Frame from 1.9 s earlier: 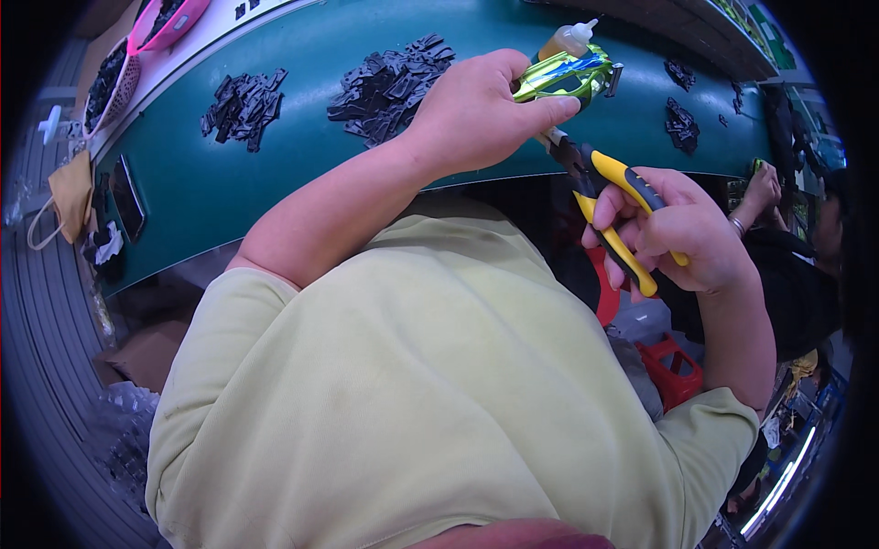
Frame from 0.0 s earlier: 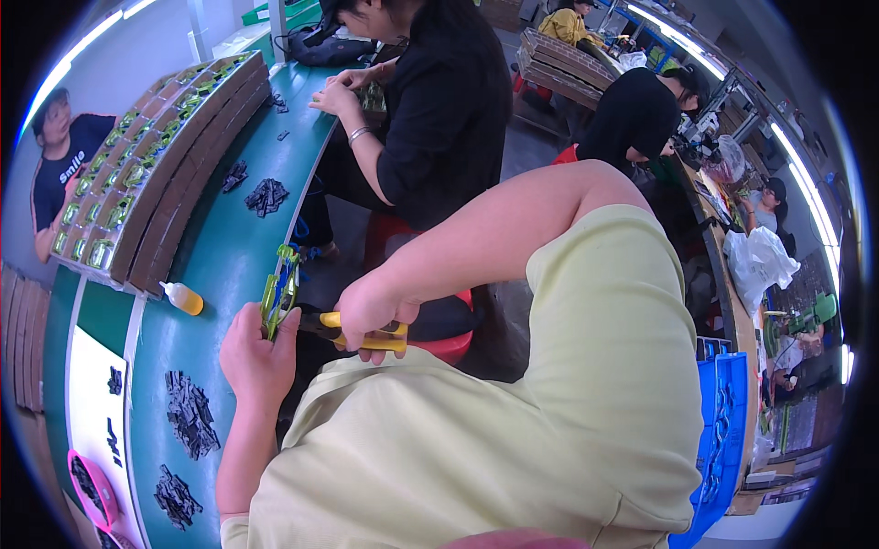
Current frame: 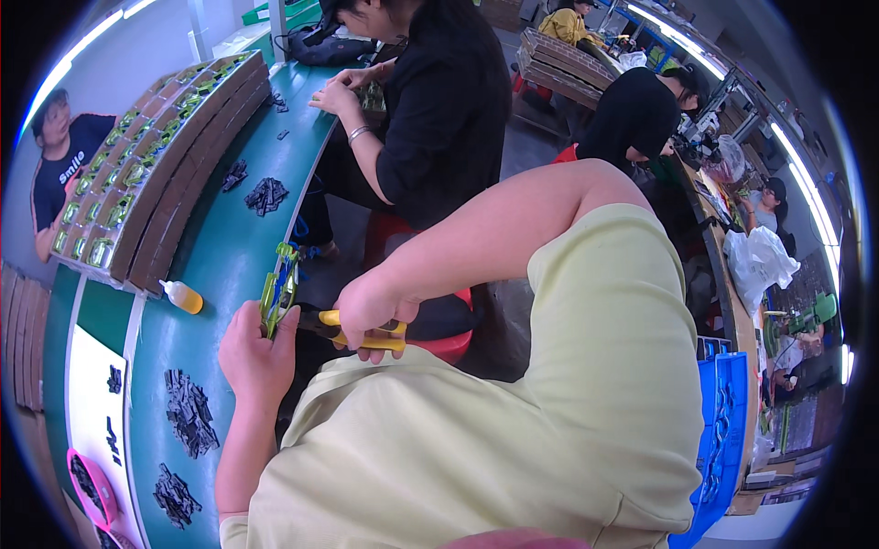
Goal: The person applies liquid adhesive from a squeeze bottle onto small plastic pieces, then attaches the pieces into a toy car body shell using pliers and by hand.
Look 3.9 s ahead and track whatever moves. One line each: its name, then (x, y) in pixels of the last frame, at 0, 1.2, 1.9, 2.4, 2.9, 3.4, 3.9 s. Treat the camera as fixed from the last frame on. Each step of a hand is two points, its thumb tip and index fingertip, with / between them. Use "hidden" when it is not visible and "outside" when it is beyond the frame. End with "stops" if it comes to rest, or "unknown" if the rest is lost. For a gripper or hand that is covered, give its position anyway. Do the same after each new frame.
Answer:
green toy car body shell: (280, 291) (260, 296) (252, 293) (225, 302) (201, 343) (231, 354) (230, 370)
yellow-handled pliers: (343, 327) (325, 323) (325, 323) (336, 301) (234, 252) (231, 249) (229, 265)
left hand: (293, 311)/(262, 329) (274, 314)/(247, 329) (262, 304)/(247, 332) (196, 312)/(221, 316) (188, 358)/(201, 352) (200, 361)/(233, 367) (200, 384)/(227, 382)
right hand: (349, 349)/(347, 346) (338, 350)/(340, 345) (338, 342)/(337, 343) (361, 316)/(343, 312) (253, 273)/(253, 238) (237, 268)/(241, 235) (272, 371)/(263, 369)

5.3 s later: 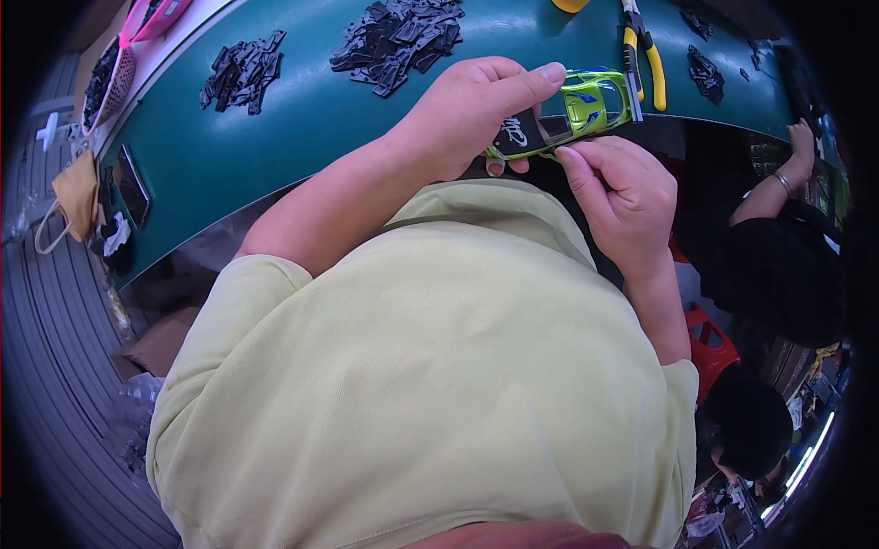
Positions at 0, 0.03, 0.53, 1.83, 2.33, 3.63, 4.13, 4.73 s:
green toy car body shell: (560, 114) (561, 114) (554, 111) (575, 95) (582, 97) (579, 121) (584, 111) (590, 84)
left hand: (557, 71)/(541, 109) (557, 70)/(541, 109) (550, 64)/(536, 104) (546, 51)/(547, 91) (565, 124)/(540, 91) (542, 69)/(555, 60) (550, 75)/(560, 79) (541, 84)/(556, 59)
right hand: (565, 156)/(573, 154) (565, 156)/(573, 154) (565, 150)/(569, 148) (567, 150)/(572, 142) (609, 137)/(592, 84) (634, 110)/(620, 123) (640, 95)/(622, 107) (626, 98)/(611, 84)

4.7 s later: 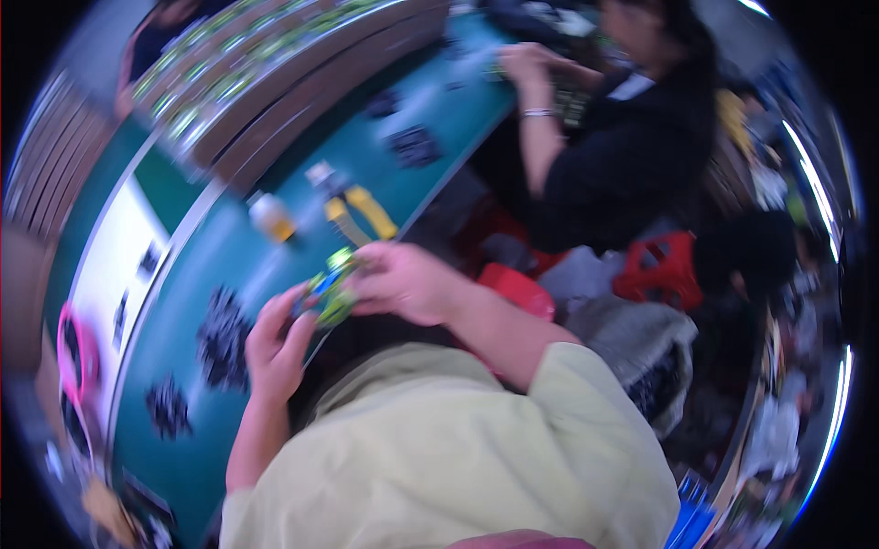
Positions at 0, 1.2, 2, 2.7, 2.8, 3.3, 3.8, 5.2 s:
green toy car body shell: (331, 288) (334, 291) (311, 297) (292, 296) (292, 297) (289, 298) (282, 304) (292, 318)
left hand: (308, 317)/(304, 288) (305, 275)/(317, 263) (314, 306)/(309, 291) (282, 323)/(262, 293) (288, 315)/(269, 285) (281, 318)/(264, 292) (267, 316)/(261, 299) (294, 349)/(288, 341)
right hand: (352, 280)/(342, 272) (354, 248)/(345, 260) (307, 305)/(305, 281) (540, 500)/(443, 475) (513, 494)/(412, 464) (546, 478)/(435, 458) (350, 403)/(303, 353) (382, 177)/(388, 177)

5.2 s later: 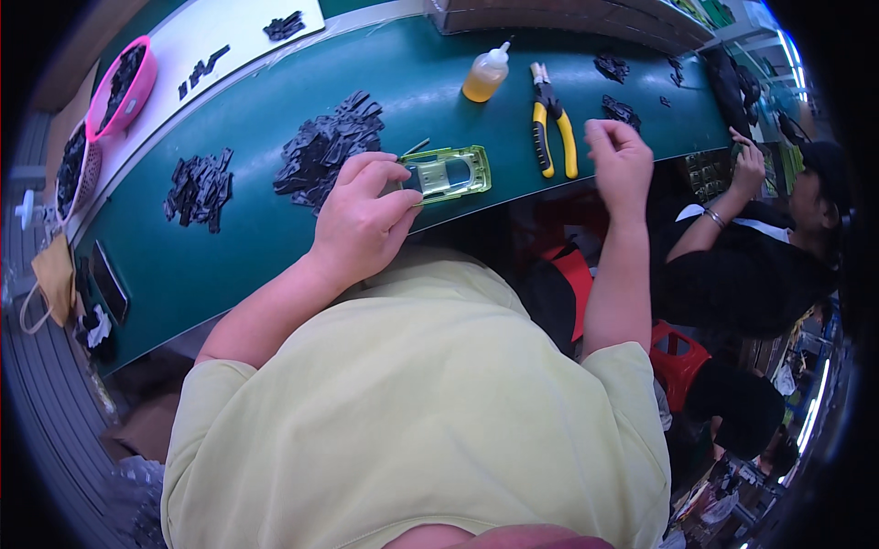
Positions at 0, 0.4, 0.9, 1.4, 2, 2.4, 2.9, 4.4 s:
green toy car body shell: (437, 176) (471, 151) (472, 147) (470, 141) (469, 143) (467, 142) (468, 143) (467, 158)
small black plastic piece: hidden hidden hidden (635, 77) (636, 75) (622, 109) (503, 125) (465, 152)
left hand: (412, 207)/(416, 195) (437, 178)/(442, 166) (442, 179)/(443, 160) (449, 141)/(447, 108) (437, 140)/(441, 111) (428, 134)/(433, 120) (442, 155)/(436, 131) (449, 172)/(461, 141)
right hand: (591, 123)/(590, 126) (631, 80)/(632, 81) (618, 72)/(622, 74) (639, 74)/(639, 72) (643, 70)/(637, 62) (624, 101)/(605, 84) (518, 126)/(503, 115) (490, 171)/(469, 164)

